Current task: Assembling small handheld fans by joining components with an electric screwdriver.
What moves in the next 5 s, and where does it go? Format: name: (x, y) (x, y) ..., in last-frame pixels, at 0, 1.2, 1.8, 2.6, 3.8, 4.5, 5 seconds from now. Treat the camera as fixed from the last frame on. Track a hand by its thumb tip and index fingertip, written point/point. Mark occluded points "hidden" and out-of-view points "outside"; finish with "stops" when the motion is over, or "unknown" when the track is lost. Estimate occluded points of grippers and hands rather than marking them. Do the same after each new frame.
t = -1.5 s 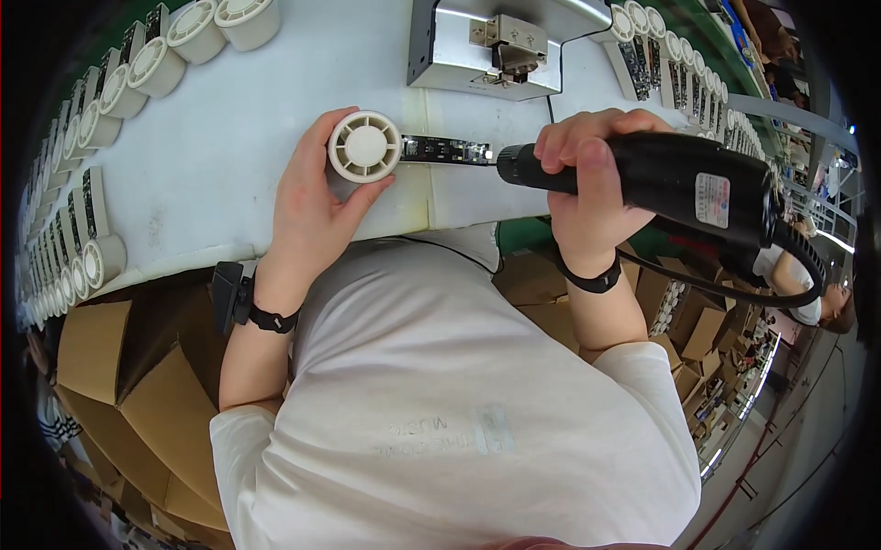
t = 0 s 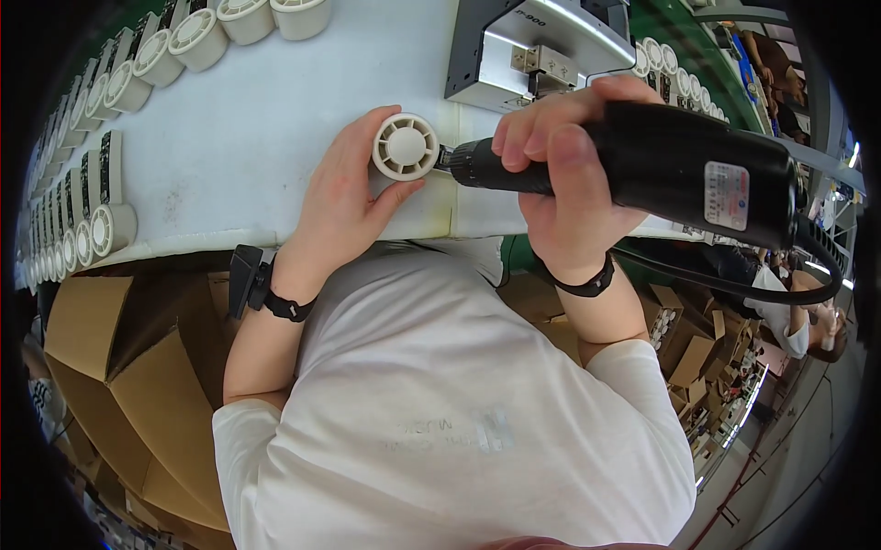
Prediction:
black electric screwdriver: (640, 162) (665, 197) (654, 194) (626, 217) (692, 91) (667, 151) (650, 138)
white handheld fan with exposed circuit board: (417, 148) (354, 206) (134, 194) (133, 207) stops
white handheld fan with exposed circuit board: hidden hidden hidden (607, 60) (405, 152) stops
left hand: (413, 180)/(396, 113) (366, 243)/(349, 187) (153, 191)/(107, 205) (600, 57)/(610, 41) (440, 187)/(461, 156) stops
right hand: (538, 134)/(592, 68) (696, 180)/(697, 107) (666, 180)/(669, 141) (644, 208)/(638, 194) (643, 45)/(672, 29) (609, 116)/(641, 92) (584, 110)/(613, 89)

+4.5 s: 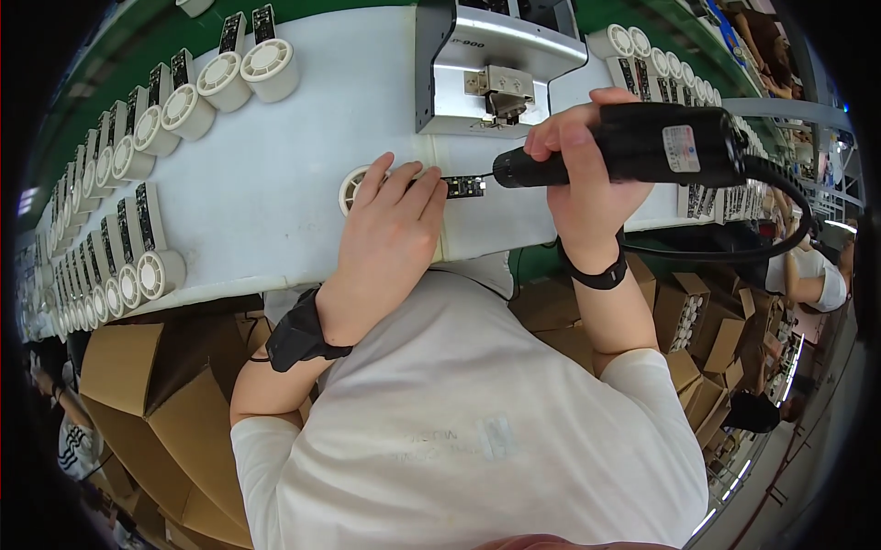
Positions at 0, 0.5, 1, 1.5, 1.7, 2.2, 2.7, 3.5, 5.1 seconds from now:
black electric screwdriver: (626, 146) (608, 135) (679, 121) (644, 134) (637, 184) (627, 186) (620, 187) (660, 82) (546, 95)
left hand: (422, 216)/(437, 184) (425, 215)/(435, 183) (421, 216)/(436, 186) (395, 215)/(354, 155) stops
right hand: (558, 124)/(590, 90) (538, 123)/(561, 94) (625, 82)/(649, 49) (579, 106)/(604, 69) (591, 153)/(619, 114) (576, 164)/(604, 124) (565, 163)/(593, 131) (623, 49)/(655, 18) (445, 111)/(460, 62)

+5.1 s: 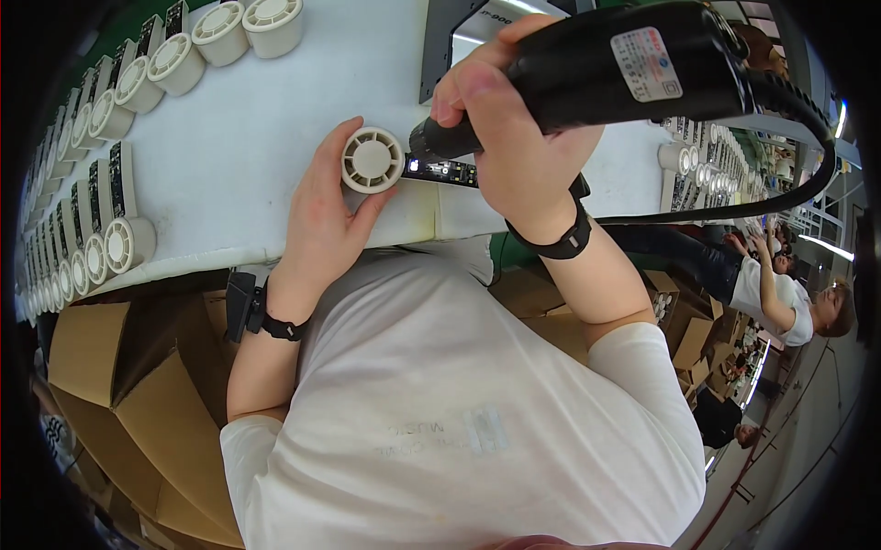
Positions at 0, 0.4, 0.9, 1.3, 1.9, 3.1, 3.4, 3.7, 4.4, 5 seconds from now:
black electric screwdriver: (585, 77) (597, 85) (608, 93) (655, 157) (610, 94) (643, 99) (681, 80) (667, 74) (596, 152) (569, 157)
right hand: (479, 77)/(503, 31) (496, 69)/(545, 20) (527, 79)/(548, 26) (628, 131)/(640, 50) (514, 82)/(583, 30) (592, 48)/(614, 26) (649, 33)/(675, 25) (630, 41)/(645, 14) (490, 133)/(526, 59) (445, 147)/(474, 95)

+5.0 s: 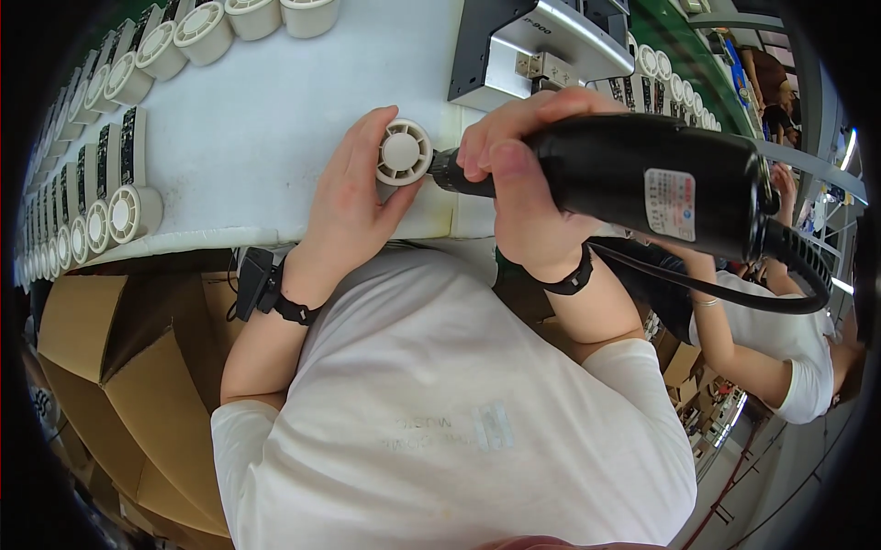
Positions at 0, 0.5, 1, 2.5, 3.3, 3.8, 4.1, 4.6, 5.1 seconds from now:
black electric screwdriver: (606, 168) (585, 155) (613, 179) (703, 104) (672, 166) (653, 143) (652, 144) (696, 93) (674, 191)
white handheld fan with exposed circuit board: (414, 155) (410, 156) (171, 180) (165, 187) stops
left hand: (410, 179)/(395, 108) (407, 175)/(407, 113) (216, 187)/(167, 173) (415, 183)/(401, 122) (407, 178)/(388, 114) unknown
right hand: (485, 144)/(524, 97) (510, 142)/(548, 80) (616, 162)/(619, 102) (662, 61)/(686, 49) (630, 131)/(654, 110) (598, 117)/(620, 105) (591, 117)/(613, 98) (651, 50)/(676, 41) (641, 163)/(663, 133)

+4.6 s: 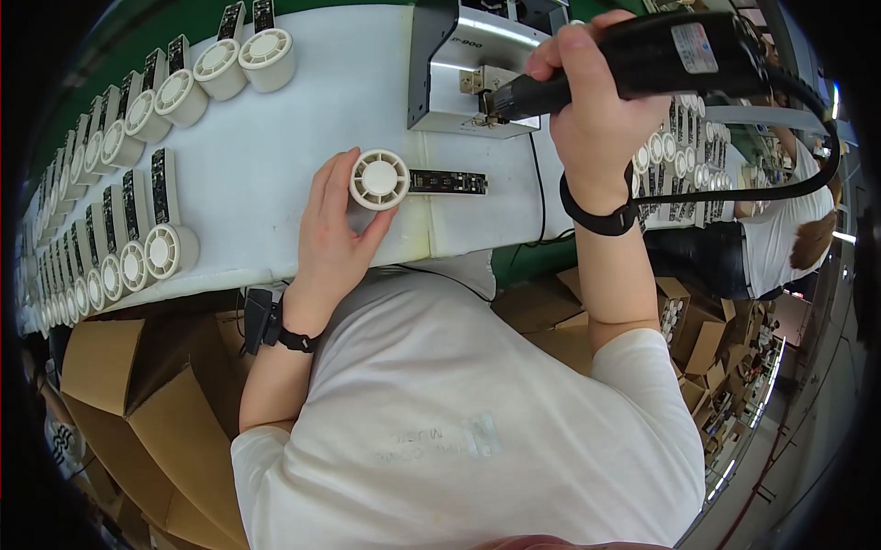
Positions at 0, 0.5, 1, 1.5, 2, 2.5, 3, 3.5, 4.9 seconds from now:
black electric screwdriver: (630, 65) (631, 175) (616, 181) (626, 141) (616, 58) (576, 107) (567, 103) (577, 111) (541, 121)
right hand: (570, 34)/(599, 16) (588, 153)/(609, 117) (561, 155)/(589, 133) (574, 119)/(596, 83) (593, 61)/(604, 23) (480, 102)/(502, 53) (459, 107)/(481, 56) (490, 101)/(513, 53) (432, 129)/(460, 76)

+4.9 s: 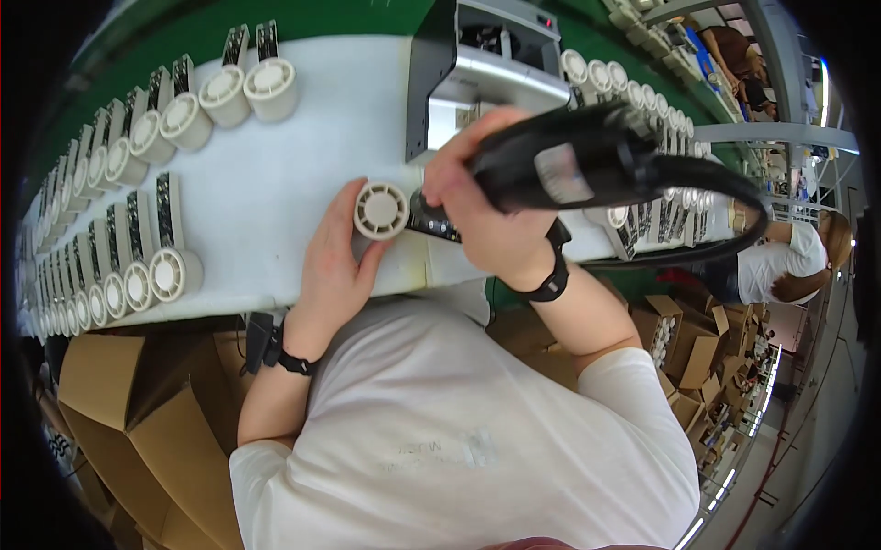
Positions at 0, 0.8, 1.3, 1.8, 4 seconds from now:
black electric screwdriver: (537, 168) (654, 136) (598, 87) (574, 190) (547, 206)
right hand: (436, 172)/(463, 124) (607, 101)/(631, 77) (555, 78)/(574, 56) (479, 180)/(510, 122) (463, 199)/(490, 150)

